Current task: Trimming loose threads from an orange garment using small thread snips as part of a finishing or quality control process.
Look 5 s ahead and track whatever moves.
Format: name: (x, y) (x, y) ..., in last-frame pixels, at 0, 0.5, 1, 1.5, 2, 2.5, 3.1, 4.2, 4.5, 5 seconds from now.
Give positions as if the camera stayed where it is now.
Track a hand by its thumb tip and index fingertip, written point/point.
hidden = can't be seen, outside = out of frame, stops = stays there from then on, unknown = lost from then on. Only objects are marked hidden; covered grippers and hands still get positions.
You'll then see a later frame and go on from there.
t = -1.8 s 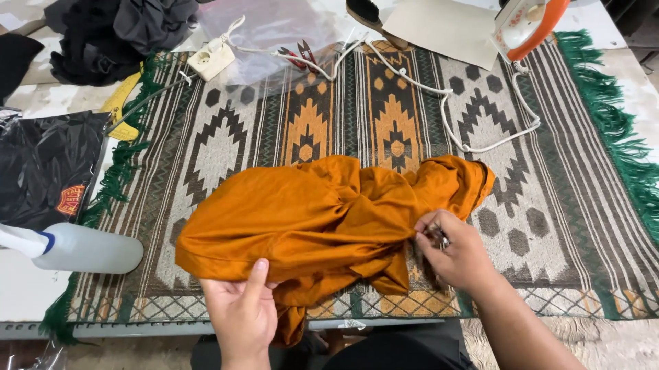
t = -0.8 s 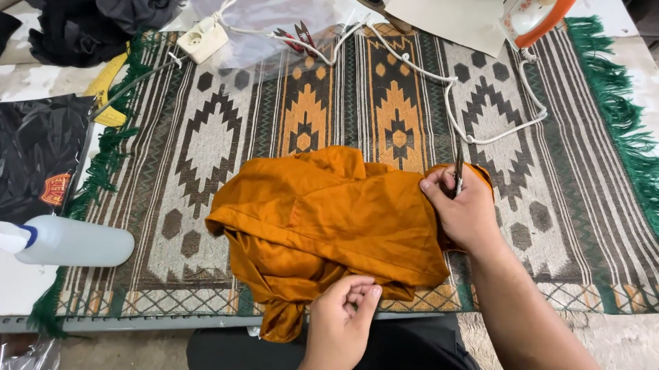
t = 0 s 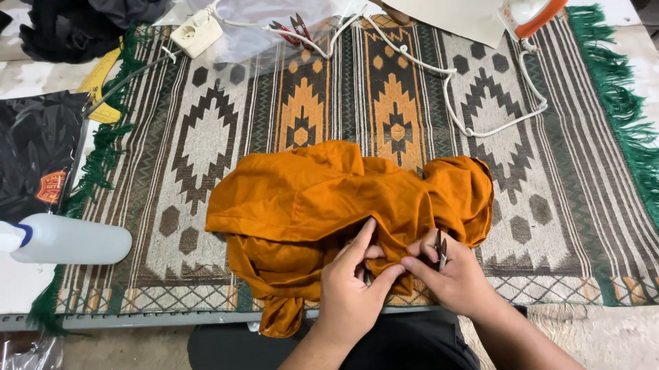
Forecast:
orange garment: (340, 218) (343, 212) (345, 217) (340, 220) (344, 220) (343, 219) (348, 217) (326, 224) (327, 227) (342, 217)
small metal thread snips: (441, 250) (454, 239) (412, 260) (425, 234) (439, 228) (431, 296) (404, 284) (341, 297) (325, 299) (332, 291)
left hand: (400, 267)/(373, 219) (347, 291)/(335, 268) (287, 305)/(293, 289) (359, 295)/(365, 285) (391, 303)/(389, 297) (352, 290)/(362, 295) (210, 309)/(237, 333) (290, 323)/(287, 320) (221, 343)/(236, 335) (303, 349)/(284, 343)
right hand: (407, 260)/(436, 263) (423, 241)/(449, 251) (383, 269)/(407, 260) (400, 241)/(423, 244) (409, 234)/(434, 239) (378, 313)/(423, 306) (381, 291)/(396, 291) (309, 306)/(335, 306) (302, 313)/(323, 306) (307, 305)/(305, 288)

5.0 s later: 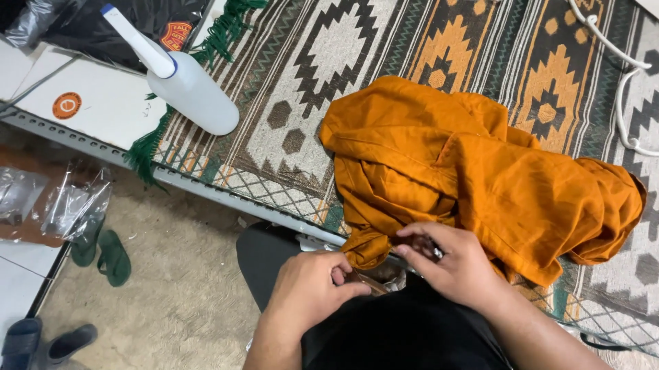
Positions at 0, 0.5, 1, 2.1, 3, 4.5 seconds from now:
orange garment: (468, 180) (470, 184) (468, 176) (505, 175) (522, 183) (512, 184)
small metal thread snips: (431, 248) (392, 243) (431, 228) (590, 212) (571, 290) (562, 241)
left hand: (370, 290)/(348, 277) (360, 238)/(362, 239) (388, 229)/(392, 233) (518, 235)/(514, 238) (509, 190)/(507, 200) (518, 262)/(519, 236)
right hand: (399, 251)/(400, 234) (371, 253)/(370, 226) (404, 239)/(405, 233) (569, 207)/(557, 210) (532, 301)/(529, 298) (528, 233)/(520, 235)

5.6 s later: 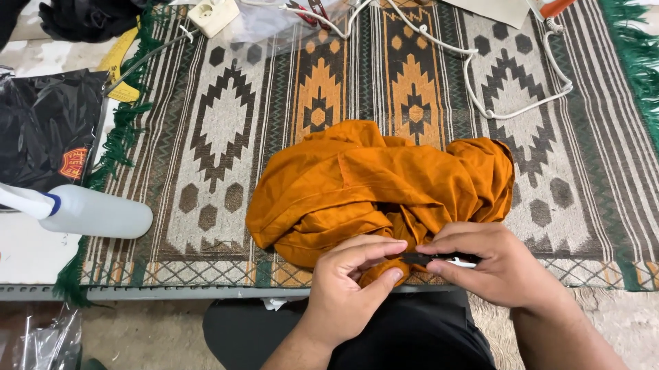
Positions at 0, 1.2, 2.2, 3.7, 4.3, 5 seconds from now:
small metal thread snips: (438, 259) (438, 260) (437, 263) (441, 265) (431, 272) (434, 246)
left hand: (401, 270)/(406, 246) (399, 272)/(407, 249) (400, 276)/(409, 253) (402, 277)/(411, 256) (403, 284)/(413, 260) (403, 287)/(413, 250)
right hand: (428, 269)/(414, 249) (428, 273)/(413, 253) (426, 279)/(412, 258) (424, 279)/(411, 263) (421, 285)/(408, 267) (400, 265)/(408, 262)

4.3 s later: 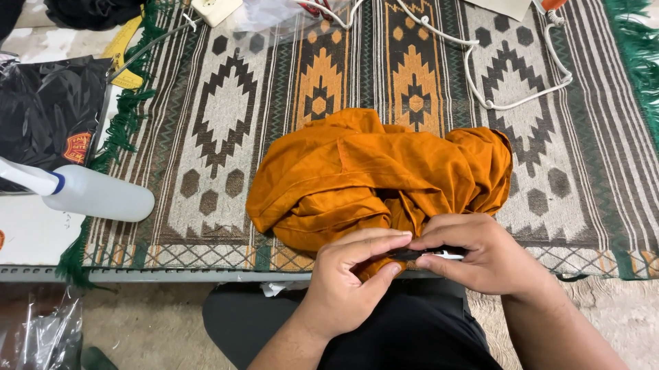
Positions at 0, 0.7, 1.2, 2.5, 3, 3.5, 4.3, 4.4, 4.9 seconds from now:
orange garment: (377, 186) (376, 187) (369, 187) (386, 167) (389, 169) (387, 172) (383, 172) (385, 174) (394, 164)
small metal thread snips: (427, 253) (431, 230) (435, 246) (546, 155) (496, 197) (463, 204) (505, 176) (500, 178) (474, 231)
left hand: (400, 263)/(410, 239) (399, 266)/(410, 229) (375, 244)/(368, 195) (398, 197)/(408, 187) (407, 176)/(404, 188) (398, 208)/(416, 208) (451, 188)/(455, 193) (444, 196)/(448, 203) (437, 203)/(442, 187)
right hand: (417, 265)/(406, 249) (397, 249)/(406, 246) (398, 264)/(388, 232) (511, 156)/(507, 162) (456, 202)/(455, 200) (434, 209)/(432, 204) (471, 179)/(470, 164) (467, 177)/(470, 157) (455, 238)/(468, 217)

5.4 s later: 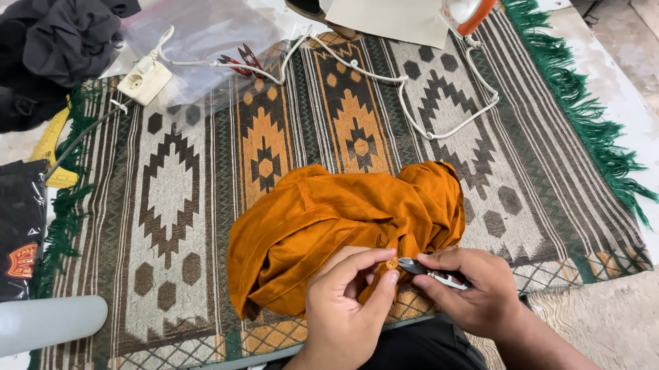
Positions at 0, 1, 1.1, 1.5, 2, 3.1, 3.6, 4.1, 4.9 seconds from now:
orange garment: (342, 231) (344, 232) (344, 231) (345, 233) (346, 233) (337, 232) (334, 235) (343, 247) (335, 250)
small metal thread snips: (432, 272) (427, 273) (427, 273) (429, 271) (424, 271) (437, 201) (432, 195) (396, 251) (385, 286)
left hand: (394, 271)/(395, 252) (396, 272)/(399, 253) (395, 272)/(398, 254) (398, 274)/(399, 253) (398, 274)/(399, 253) (333, 300)/(324, 275) (303, 275)/(308, 276) (295, 287)/(289, 273) (317, 300)/(315, 290)
right hand: (416, 282)/(424, 263) (410, 280)/(418, 265) (411, 280)/(418, 265) (414, 283)/(420, 259) (407, 280)/(416, 264) (417, 201)/(414, 205) (414, 196)/(410, 196) (383, 263)/(377, 248) (357, 297)/(358, 286)

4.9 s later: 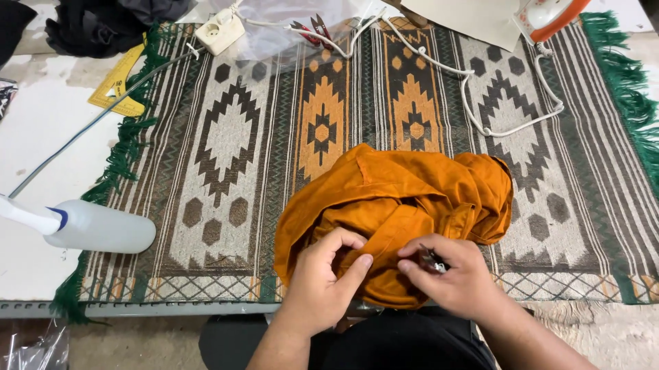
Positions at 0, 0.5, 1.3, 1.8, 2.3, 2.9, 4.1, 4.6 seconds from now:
small metal thread snips: (431, 259) (419, 263) (432, 260) (419, 261) (419, 258) (424, 250) (425, 271) (421, 245)
left hand: (368, 256)/(365, 249) (374, 264)/(378, 236) (373, 256)/(383, 249) (370, 258)/(380, 247) (376, 260)/(375, 244) (370, 262)/(370, 250) (364, 264)/(372, 252) (377, 274)/(377, 264)
right hand: (401, 264)/(404, 255) (387, 265)/(392, 258) (408, 261)/(411, 265) (386, 267)/(399, 258) (398, 259)/(402, 259) (409, 252)/(411, 259) (397, 272)/(398, 276) (395, 250)/(394, 255)

